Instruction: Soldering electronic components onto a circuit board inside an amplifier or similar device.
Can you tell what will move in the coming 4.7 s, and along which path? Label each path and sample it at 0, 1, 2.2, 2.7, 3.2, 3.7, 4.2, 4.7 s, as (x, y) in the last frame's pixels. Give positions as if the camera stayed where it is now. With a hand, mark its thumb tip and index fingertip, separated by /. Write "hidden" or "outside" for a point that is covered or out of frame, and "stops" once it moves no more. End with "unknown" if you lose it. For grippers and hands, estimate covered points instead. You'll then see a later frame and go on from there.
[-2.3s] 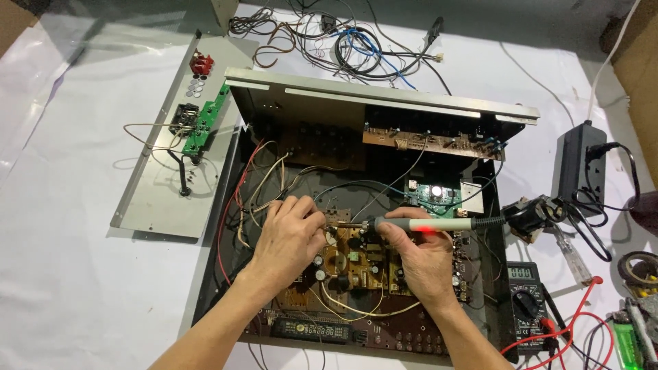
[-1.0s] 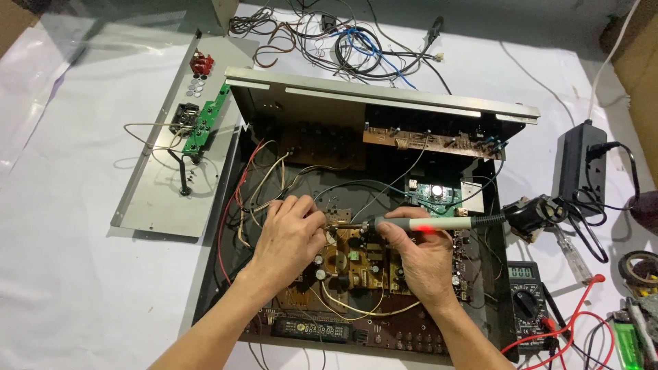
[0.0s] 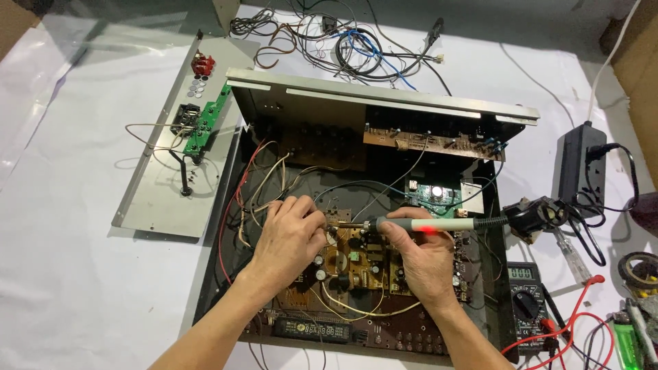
right hand: (377, 225)/(384, 219) (394, 223)/(397, 219) (381, 229)/(384, 221) stops

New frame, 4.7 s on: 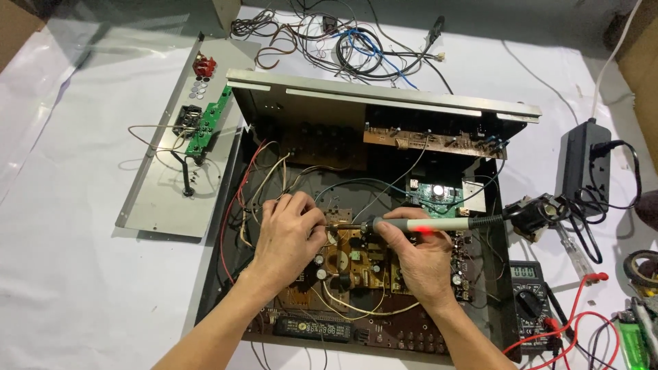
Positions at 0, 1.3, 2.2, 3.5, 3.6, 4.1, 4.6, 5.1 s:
soldering iron with red light: (417, 224) (432, 227) (419, 226) stops
left hand: (318, 224)/(318, 227) (317, 221)/(316, 220) (317, 228)/(317, 229) (314, 199)/(314, 193) (316, 199)/(315, 191) (314, 197)/(317, 189) (306, 197)/(308, 189) (319, 231)/(322, 225)
right hand: (380, 227)/(383, 221) (403, 224)/(398, 222) (380, 226)/(384, 220) (391, 220)/(392, 216) (392, 221)/(392, 216) (393, 220)/(393, 217) (387, 223)/(388, 218) (389, 225)/(390, 221)

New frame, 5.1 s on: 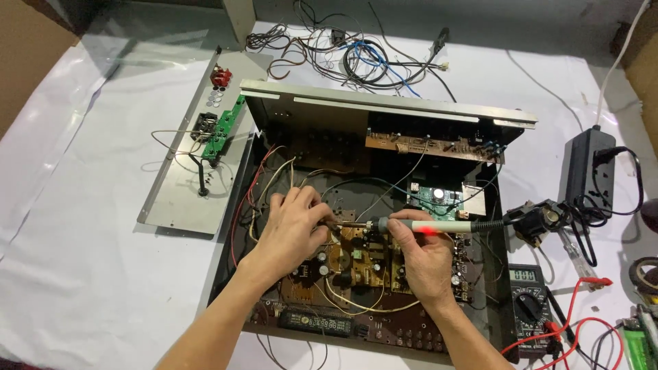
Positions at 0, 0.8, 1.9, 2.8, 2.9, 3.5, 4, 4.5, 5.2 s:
soldering iron with red light: (422, 226) (416, 226) (435, 226) (416, 227) (418, 227) (433, 227) (505, 245) (492, 251) (484, 252)
left hand: (323, 229)/(326, 223) (322, 228)/(324, 225) (308, 221)/(315, 214) (325, 216)/(326, 204) (325, 216)/(327, 204) (319, 212)/(322, 203) (321, 245)/(323, 241) (362, 276)/(359, 277) (341, 300)/(342, 295)
right hand: (388, 223)/(390, 219) (382, 224)/(384, 219) (404, 218)/(402, 215) (380, 224)/(384, 220) (382, 224)/(385, 219) (399, 217)/(396, 215) (479, 231)/(468, 234) (468, 244)/(454, 246) (461, 245)/(447, 247)

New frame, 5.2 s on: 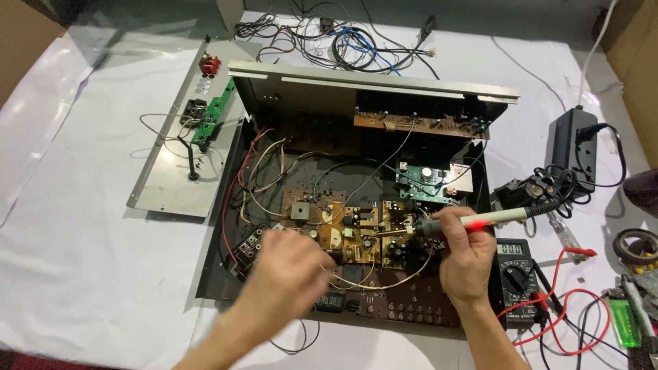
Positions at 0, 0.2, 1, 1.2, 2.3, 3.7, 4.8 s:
left hand: (330, 272)/(331, 266) (360, 290)/(356, 283) (353, 282)/(354, 288) (351, 285)/(367, 270) (347, 289)/(367, 270) (273, 237)/(273, 228) (296, 222)/(298, 219)
right hand: (446, 216)/(433, 219) (446, 216)/(434, 219) (448, 216)/(437, 222) (457, 215)/(446, 221) (438, 214)/(428, 223) (458, 212)/(450, 216) (443, 214)/(435, 210)

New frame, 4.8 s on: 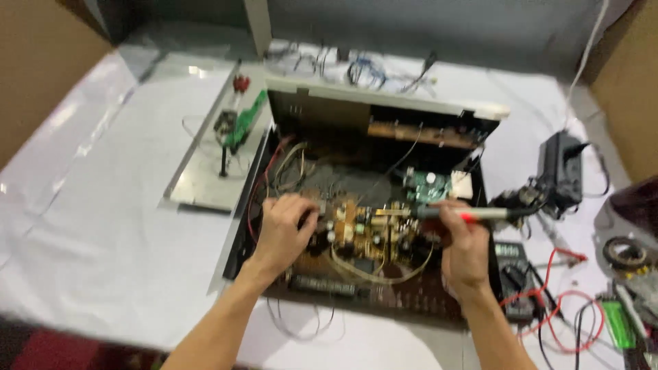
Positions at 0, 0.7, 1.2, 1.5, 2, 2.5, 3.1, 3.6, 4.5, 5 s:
soldering iron with red light: (463, 214) (459, 214) (461, 214) (460, 217) (460, 216) (460, 216) (463, 217) (464, 216) (465, 216) (447, 204)
left hand: (315, 214)/(318, 211) (319, 217)/(321, 217) (320, 258)/(320, 250) (319, 244)/(323, 246) (318, 221)/(326, 215) (338, 212)/(334, 211) (336, 214)/(329, 218) (337, 198)/(332, 201) (326, 216)/(328, 219) (303, 205)/(309, 197)
right hand: (446, 208)/(439, 205) (440, 209)/(433, 207) (442, 208)/(435, 207) (444, 212)/(434, 210) (444, 213)/(435, 210) (444, 214)/(436, 210) (447, 211)/(439, 209) (449, 209)/(439, 207) (450, 211)/(440, 209) (431, 202)/(421, 201)

